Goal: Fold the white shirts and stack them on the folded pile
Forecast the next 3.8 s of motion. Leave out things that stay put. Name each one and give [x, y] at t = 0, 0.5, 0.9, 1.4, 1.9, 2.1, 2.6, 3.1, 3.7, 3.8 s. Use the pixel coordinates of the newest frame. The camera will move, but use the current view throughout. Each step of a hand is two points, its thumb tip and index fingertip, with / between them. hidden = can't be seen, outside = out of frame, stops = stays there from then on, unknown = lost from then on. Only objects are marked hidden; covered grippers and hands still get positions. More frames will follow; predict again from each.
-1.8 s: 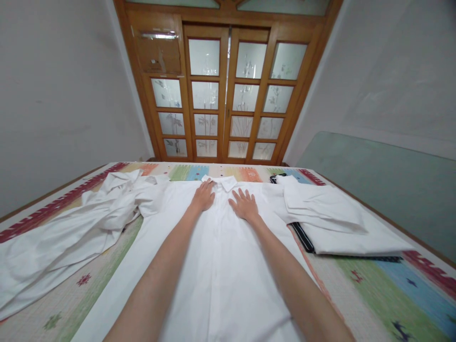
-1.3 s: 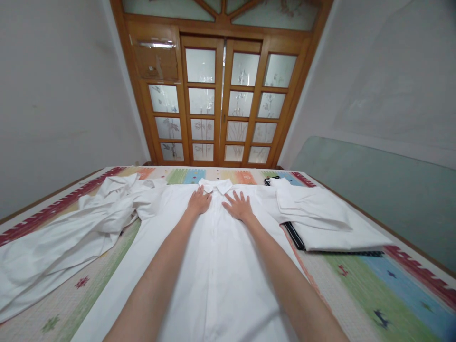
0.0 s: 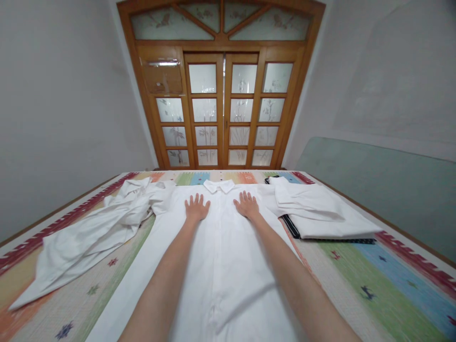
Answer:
left hand: [208, 202]/[201, 196] [206, 212]/[198, 204] [196, 219]/[189, 210] [188, 220]/[177, 210] [183, 220]/[175, 211] [184, 224]/[176, 213] [185, 229]/[178, 217] [185, 226]/[178, 215] [185, 238]/[185, 223] [197, 256]/[202, 231]
right hand: [234, 200]/[241, 194] [233, 211]/[242, 199] [244, 216]/[259, 206] [250, 226]/[264, 215] [250, 226]/[263, 215] [250, 225]/[262, 214] [250, 222]/[262, 211] [251, 225]/[263, 214] [273, 284]/[265, 256] [290, 305]/[283, 266]

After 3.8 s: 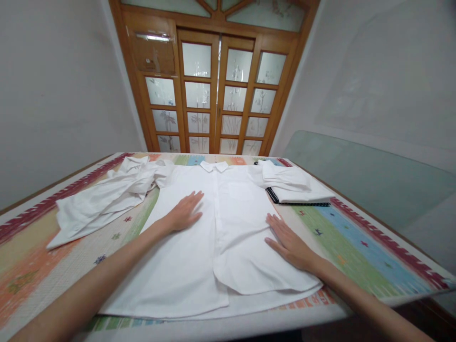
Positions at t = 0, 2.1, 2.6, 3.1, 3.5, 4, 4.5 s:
left hand: [200, 214]/[203, 197] [230, 299]/[247, 296] unknown
right hand: [268, 241]/[265, 219] [302, 262]/[306, 268] [226, 201]/[222, 194] [212, 190]/[213, 184] [213, 189]/[213, 183] [214, 188]/[213, 183] [218, 176]/[215, 176]

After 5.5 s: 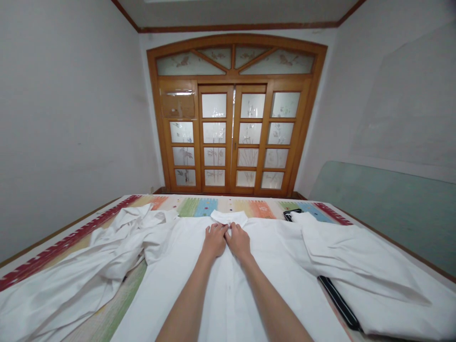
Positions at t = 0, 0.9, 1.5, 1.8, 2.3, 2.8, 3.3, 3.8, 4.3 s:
white button-up collared shirt: [229, 287] [230, 283] [231, 289] [232, 292] [230, 295] [228, 296] [228, 296] stops
left hand: [221, 236]/[229, 227] [227, 226]/[228, 226] stops

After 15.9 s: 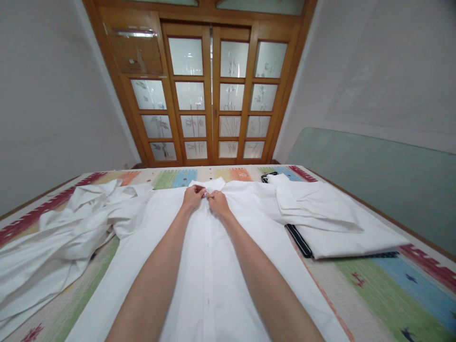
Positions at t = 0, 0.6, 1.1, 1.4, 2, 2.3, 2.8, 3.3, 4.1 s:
right hand: [207, 196]/[204, 200] [210, 195]/[205, 193] [210, 198]/[206, 194] [210, 199]/[206, 195] [209, 198]/[205, 195] [209, 195]/[206, 195] [210, 194]/[207, 192] [216, 196]/[217, 188] [214, 195]/[210, 194]

